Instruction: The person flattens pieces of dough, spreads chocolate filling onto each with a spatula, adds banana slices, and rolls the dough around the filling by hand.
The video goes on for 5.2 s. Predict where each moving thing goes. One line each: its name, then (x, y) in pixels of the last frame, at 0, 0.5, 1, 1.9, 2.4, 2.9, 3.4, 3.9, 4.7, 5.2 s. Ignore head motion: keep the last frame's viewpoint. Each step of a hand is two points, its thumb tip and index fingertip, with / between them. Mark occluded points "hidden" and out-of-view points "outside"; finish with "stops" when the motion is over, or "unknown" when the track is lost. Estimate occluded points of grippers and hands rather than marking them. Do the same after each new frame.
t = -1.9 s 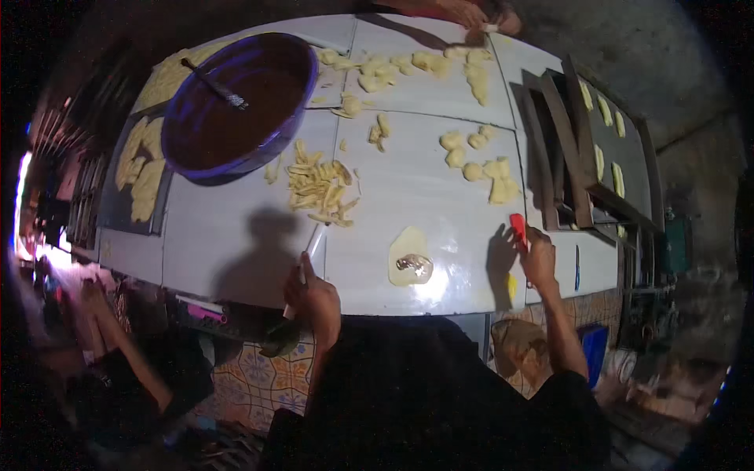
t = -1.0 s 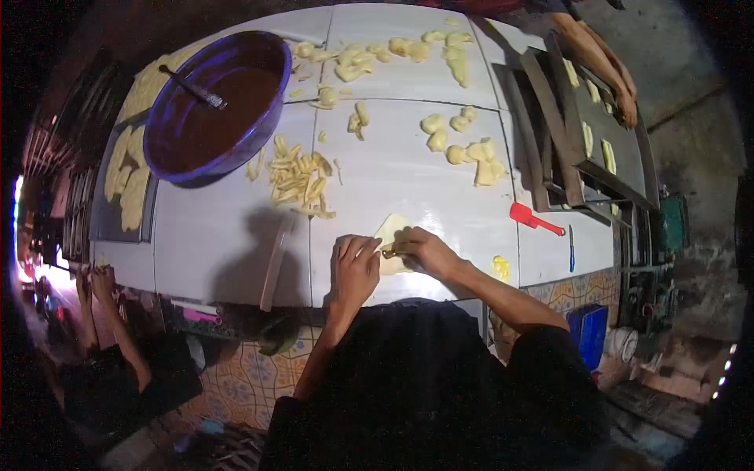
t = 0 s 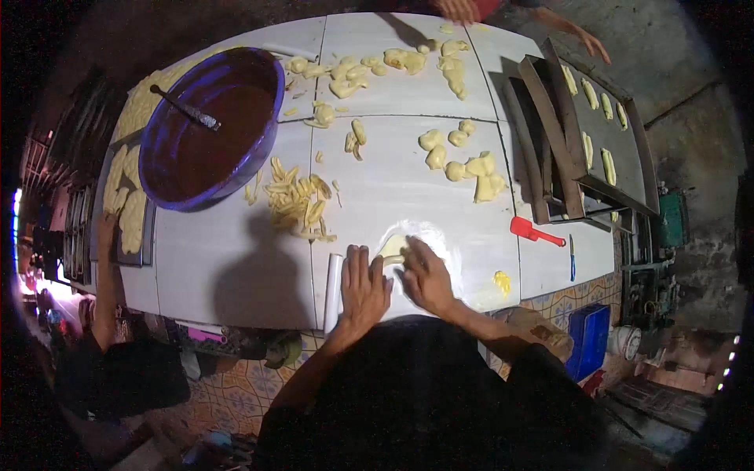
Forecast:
red spatula: (535, 232) (535, 232) (535, 232) (535, 232) (535, 232) (535, 232) (535, 232) (535, 232) (345, 152) (238, 159)
white rolling pin: (332, 292) (332, 292) (332, 292) (332, 292) (332, 292) (366, 294) (384, 277) (402, 216) (290, 295) (287, 304)
piece of dough: (394, 252) (391, 233) (395, 304) stops
piece of dough: (455, 171) (455, 171) (455, 171) (390, 255) (398, 248) (402, 256) (396, 257) (392, 250) stops
left hand: (389, 277)/(376, 252) (383, 227)/(373, 193) (389, 311)/(388, 285) (378, 252)/(375, 227) (414, 283)/(397, 240) (365, 298)/(369, 279) (379, 287)/(381, 268) (369, 171)/(348, 144) (305, 297)/(289, 271) (303, 296)/(295, 282)
right hand: (404, 268)/(404, 247) (404, 227)/(404, 210) (424, 272)/(418, 266) (399, 247)/(396, 238) (406, 275)/(398, 248) (420, 280)/(411, 255) (421, 279)/(414, 261) (431, 187)/(432, 175) (382, 160)/(369, 147) (254, 158)/(253, 154)

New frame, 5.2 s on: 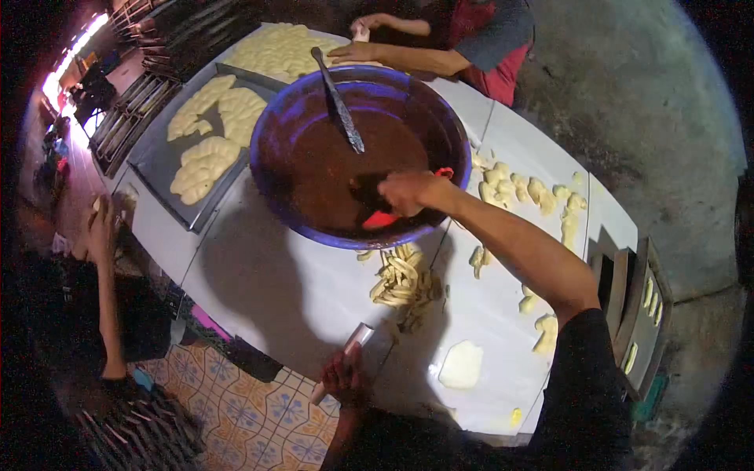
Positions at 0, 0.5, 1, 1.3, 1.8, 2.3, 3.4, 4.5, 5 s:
red spatula: (390, 213) (483, 290) (473, 380) (507, 384) (549, 393) stops
white rolling pin: (343, 363) (340, 359) (333, 350) (311, 350) (334, 351) (322, 349) (362, 363) stops
piece of dough: (440, 406) (440, 406) (440, 406) (440, 406) (440, 406) (440, 406) (440, 406) (436, 403) (407, 385)
piece of dough: (461, 365) (461, 365) (461, 365) (461, 365) (461, 365) (461, 365) (463, 348) (438, 395) (412, 383)
banana slice: (394, 329) (394, 329) (394, 329) (394, 329) (395, 318) (460, 376) hidden hidden hidden
left hand: (352, 356)/(352, 341) (344, 354)/(348, 335) (336, 340)/(344, 320) (314, 338)/(320, 320) (343, 343)/(348, 320) (335, 338)/(336, 319) (447, 357)/(457, 347) (427, 394)/(444, 383) (406, 383)/(409, 359)
right hand: (391, 212)/(388, 204) (506, 283)/(493, 284) (466, 390)/(476, 373) (507, 396)/(506, 384) (388, 320)/(387, 307) (451, 370)/(449, 360) (463, 362)/(467, 353) (455, 404)/(450, 388) (420, 398)/(427, 380)

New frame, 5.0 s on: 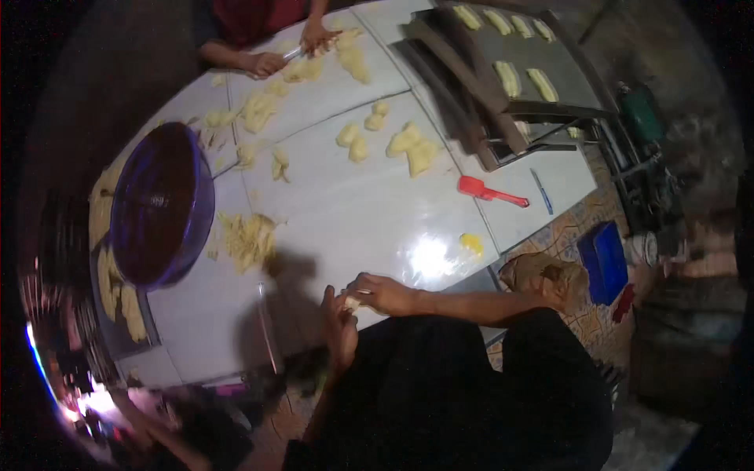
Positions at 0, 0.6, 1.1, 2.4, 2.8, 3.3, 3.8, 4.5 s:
white rolling pin: (270, 327) (270, 327) (270, 327) (270, 327) (270, 327) (270, 327) (270, 327) (345, 265)
piece of dough: (350, 306) (556, 45) (549, 78) stops
piece of dough: (353, 300) (559, 44) (554, 76) stops
piece of dough: (358, 150) (358, 150) (358, 150) (358, 150) (336, 181) (349, 269) stops
left hand: (349, 305)/(333, 286) (312, 290)/(298, 274) (310, 315)/(299, 298) (302, 303)/(298, 288) (302, 291)/(301, 284) (349, 272)/(342, 261) (386, 287)/(350, 250) (333, 276)/(331, 261)
right hand: (363, 308)/(344, 292) (555, 42)/(556, 40) (478, 240)/(469, 215) (347, 298)/(330, 290) (332, 184)/(330, 173) (352, 262)/(346, 251) (374, 270)/(358, 250) (365, 257)/(357, 245)

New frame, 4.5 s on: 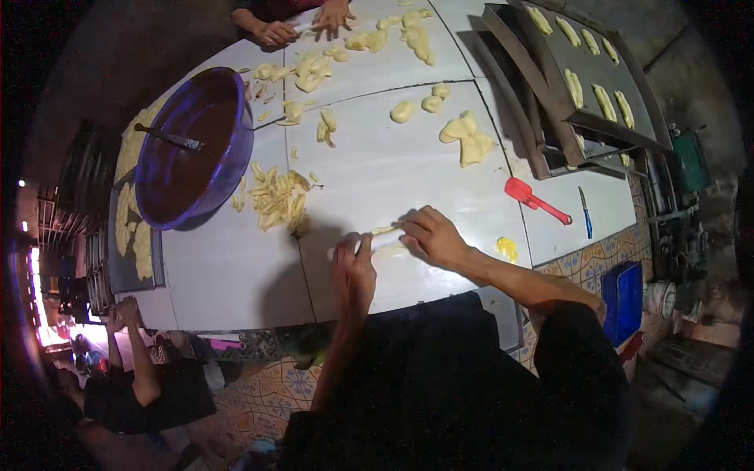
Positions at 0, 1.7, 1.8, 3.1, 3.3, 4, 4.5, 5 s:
red spatula: (535, 200) (218, 139) (218, 141) (411, 235) (416, 243) (422, 240) (441, 230) (431, 239)
white rolling pin: (384, 240) (282, 292) stops
left hand: (366, 250)/(369, 234) (306, 292)/(286, 283) (304, 291)/(287, 281) (288, 289)/(270, 275) (290, 287)/(274, 271) (293, 289)/(278, 271) stops
right hand: (405, 239)/(400, 224) (242, 132)/(237, 123) (235, 135)/(230, 127) (422, 244)/(411, 236) (425, 244)/(414, 237) (438, 244)/(419, 235) (446, 235)/(437, 232) (442, 246)/(425, 234)

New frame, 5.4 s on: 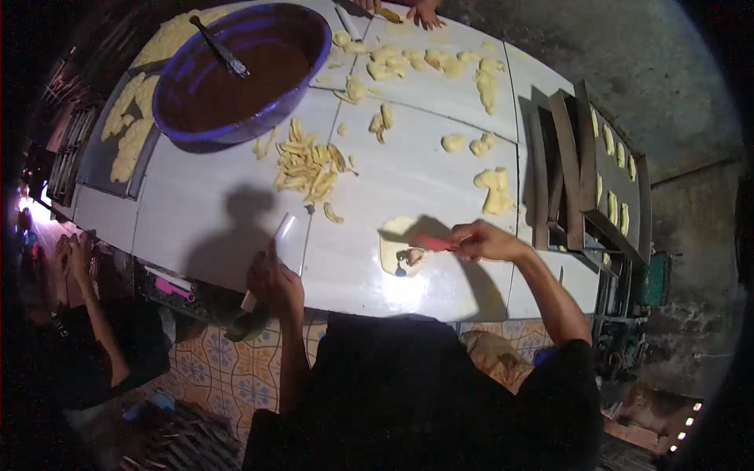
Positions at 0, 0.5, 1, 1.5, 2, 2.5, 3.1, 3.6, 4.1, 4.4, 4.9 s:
red spatula: (445, 244) (303, 74) (397, 161) (506, 247) stops
white rolling pin: (269, 261) (263, 267) (268, 263) (261, 273) (269, 262) (339, 276) (339, 276) (339, 276) (339, 276) (339, 276) (276, 256)
piece of dough: (403, 245) (403, 245) (403, 245) (403, 245) (403, 245) (406, 246) (408, 239) (402, 229) (402, 218) (401, 303) (401, 303)
banana slice: (332, 214) (332, 214) (332, 214) (332, 214) (328, 234) (405, 252) hidden hidden hidden hidden hidden
left hand: (271, 267)/(265, 249) (282, 265)/(275, 242) (277, 264)/(270, 241) (272, 264)/(264, 241) (278, 263)/(269, 238) (387, 277)/(392, 267) (387, 247)/(395, 236) (396, 226)/(385, 193) (391, 223)/(394, 185) (372, 308)/(382, 283) (276, 256)/(268, 224)
right hand: (452, 253)/(435, 245) (324, 84)/(310, 72) (413, 174)/(398, 152) (484, 236)/(486, 225) (333, 234)/(327, 222) (412, 274)/(409, 261) (412, 255)/(410, 240) (403, 233)/(419, 209) (414, 226)/(412, 210) (420, 301)/(411, 286) (363, 279)/(356, 256)

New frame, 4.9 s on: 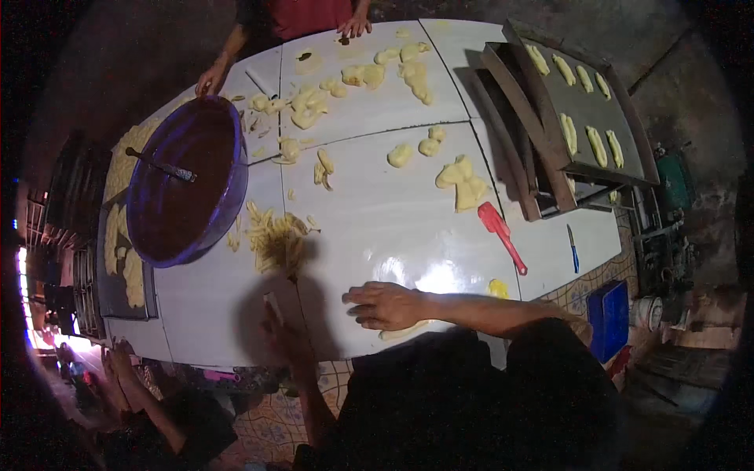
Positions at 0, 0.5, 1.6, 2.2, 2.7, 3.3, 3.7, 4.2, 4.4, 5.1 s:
red spatula: (502, 234) (502, 234) (502, 234) (502, 234) (502, 234) (472, 227) (215, 186) (226, 188) (294, 225) (423, 282)
white rolling pin: (279, 327) (252, 320) (254, 308) (399, 303) (392, 231) (280, 317) (275, 339) (288, 336) (283, 335) (272, 336)
piece of dough: (399, 154) (389, 199) (388, 274) (392, 279) (388, 267) stops
left hand: (286, 321)/(267, 298) (339, 277)/(327, 260) (270, 324)/(253, 316) (366, 310)/(368, 291) (357, 190)/(332, 162) (294, 313)/(280, 291) (296, 331)/(271, 316) (302, 326)/(286, 316) (296, 333)/(278, 322) (281, 324)/(263, 310)
right hand: (366, 317)/(353, 298) (387, 203)/(388, 193) (415, 279)/(408, 250) (423, 297)/(421, 280) (429, 196)/(433, 184) (478, 231)/(473, 216) (225, 178)/(224, 173) (237, 174)/(240, 177) (325, 204)/(304, 217) (438, 300)/(435, 280)

